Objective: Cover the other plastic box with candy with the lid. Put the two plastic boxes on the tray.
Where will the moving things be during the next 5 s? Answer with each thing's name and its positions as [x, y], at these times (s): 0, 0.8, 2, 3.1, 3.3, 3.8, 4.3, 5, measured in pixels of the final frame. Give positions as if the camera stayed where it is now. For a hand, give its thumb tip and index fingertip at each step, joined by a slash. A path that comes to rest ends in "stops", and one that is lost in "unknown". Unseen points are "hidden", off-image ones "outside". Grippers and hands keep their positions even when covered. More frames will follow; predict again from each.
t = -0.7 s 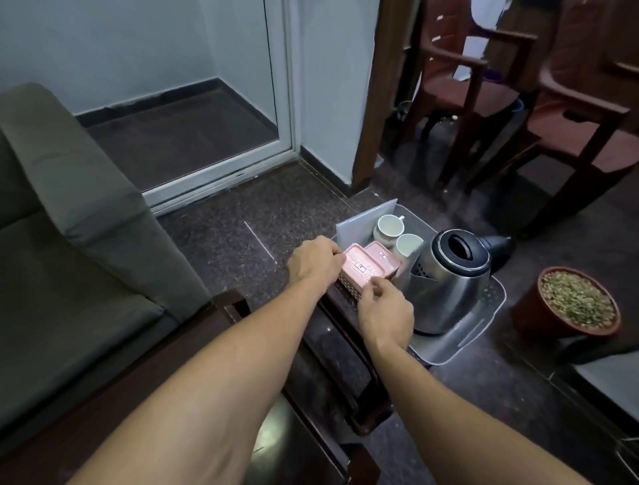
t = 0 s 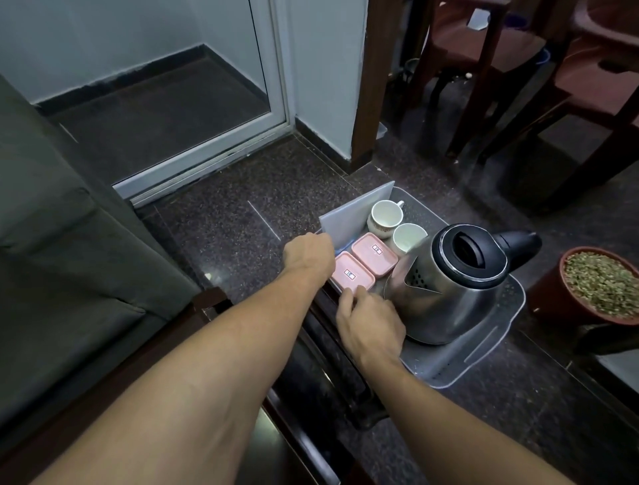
plastic box with pink lid: [350, 275] [325, 269] hidden hidden hidden hidden hidden hidden
left hand: [326, 255]/[322, 250] [291, 250]/[288, 253] outside outside outside outside outside outside
right hand: [353, 288]/[356, 303] [314, 296]/[330, 289] outside outside outside outside outside outside

